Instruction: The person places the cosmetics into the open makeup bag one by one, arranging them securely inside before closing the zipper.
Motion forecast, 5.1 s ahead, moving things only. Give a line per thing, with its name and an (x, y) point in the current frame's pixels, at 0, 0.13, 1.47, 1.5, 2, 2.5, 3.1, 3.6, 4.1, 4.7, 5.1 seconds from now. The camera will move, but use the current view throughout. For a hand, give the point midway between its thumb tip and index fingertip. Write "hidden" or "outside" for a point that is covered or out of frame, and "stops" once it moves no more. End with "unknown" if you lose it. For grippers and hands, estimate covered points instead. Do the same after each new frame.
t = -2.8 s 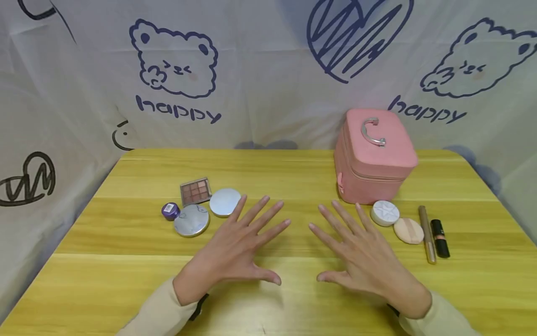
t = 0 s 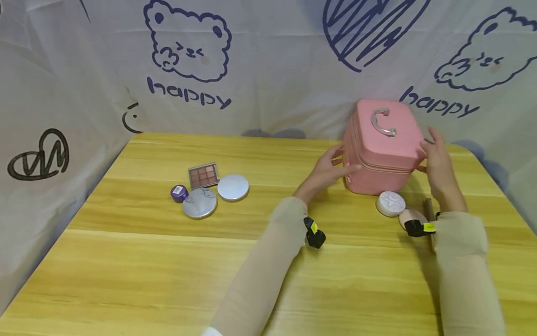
pink makeup case: (383, 147) (382, 148) (377, 148) (376, 148) (362, 149) (347, 151) (333, 159) (319, 169) (310, 173) stops
left hand: (346, 155) (350, 154) (345, 155) (344, 155) (331, 157) (317, 159) (302, 168) (287, 181) (279, 189) stops
right hand: (414, 136) (412, 138) (398, 140) (397, 140) (384, 142) (371, 143) (356, 152) (343, 165) (335, 170) stops

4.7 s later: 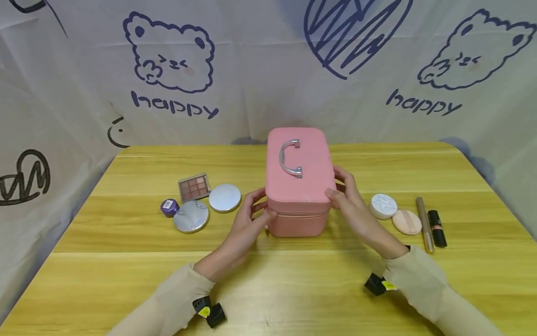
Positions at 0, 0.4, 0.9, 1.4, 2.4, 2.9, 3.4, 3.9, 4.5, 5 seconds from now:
right hand: (324, 176) (323, 175) (283, 192) (278, 195) (286, 182) (301, 171) (323, 169) (344, 162) (363, 162) (384, 154)

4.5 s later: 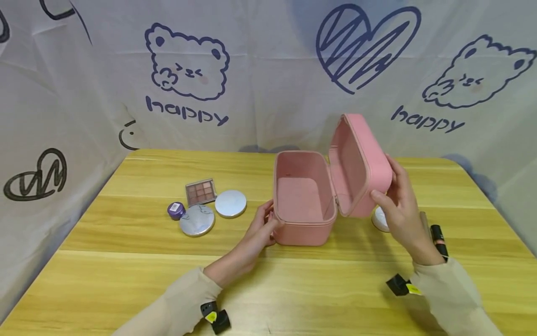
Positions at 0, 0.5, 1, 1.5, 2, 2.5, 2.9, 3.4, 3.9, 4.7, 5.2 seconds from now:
left hand: (277, 208) (276, 208) (277, 209) (277, 208) (278, 208) (278, 209) (273, 202) (259, 191) (232, 200) (201, 205) (200, 209)
right hand: (370, 172) (390, 166) (392, 172) (392, 178) (395, 182) stops

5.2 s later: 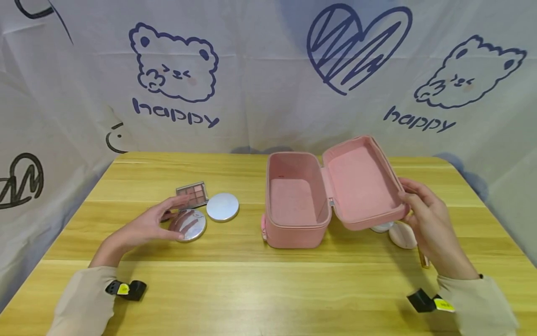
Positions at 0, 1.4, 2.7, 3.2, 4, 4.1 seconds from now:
shiny silver round compact: (189, 225) (189, 229) (199, 218) (204, 209) (225, 201) (227, 200)
left hand: (191, 214) (196, 225) (203, 211) (208, 203) (226, 195) (227, 195)

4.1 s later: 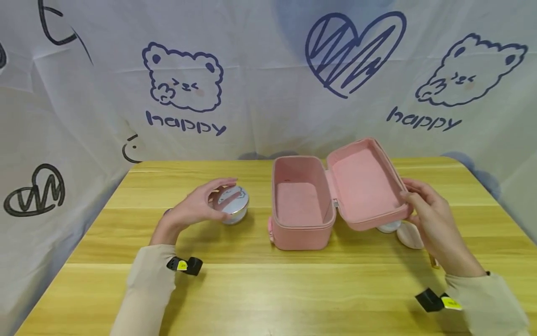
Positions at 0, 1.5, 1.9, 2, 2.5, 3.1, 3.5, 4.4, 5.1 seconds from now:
shiny silver round compact: (232, 200) (256, 198) (264, 196) (265, 195) (270, 193) (282, 193) (292, 195) (298, 202) (297, 205)
left hand: (234, 198) (259, 197) (266, 196) (267, 194) (271, 194) (281, 194) (290, 196) (298, 204) (296, 205)

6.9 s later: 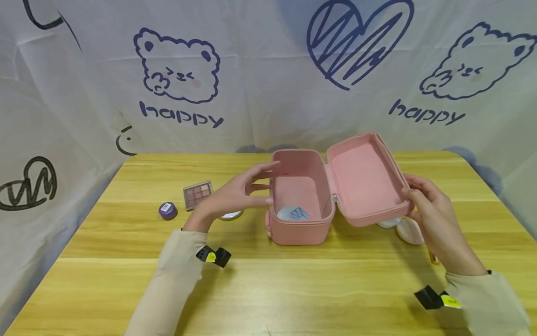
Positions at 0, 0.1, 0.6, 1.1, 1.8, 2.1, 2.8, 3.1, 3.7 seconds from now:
plain white-silver round compact: (231, 215) (231, 215) (231, 215) (231, 215) (231, 215) (231, 215) (222, 206) stops
left hand: (275, 180) (271, 180) (256, 179) (244, 188) (234, 195) (234, 197) (232, 201) (231, 202) (234, 198)

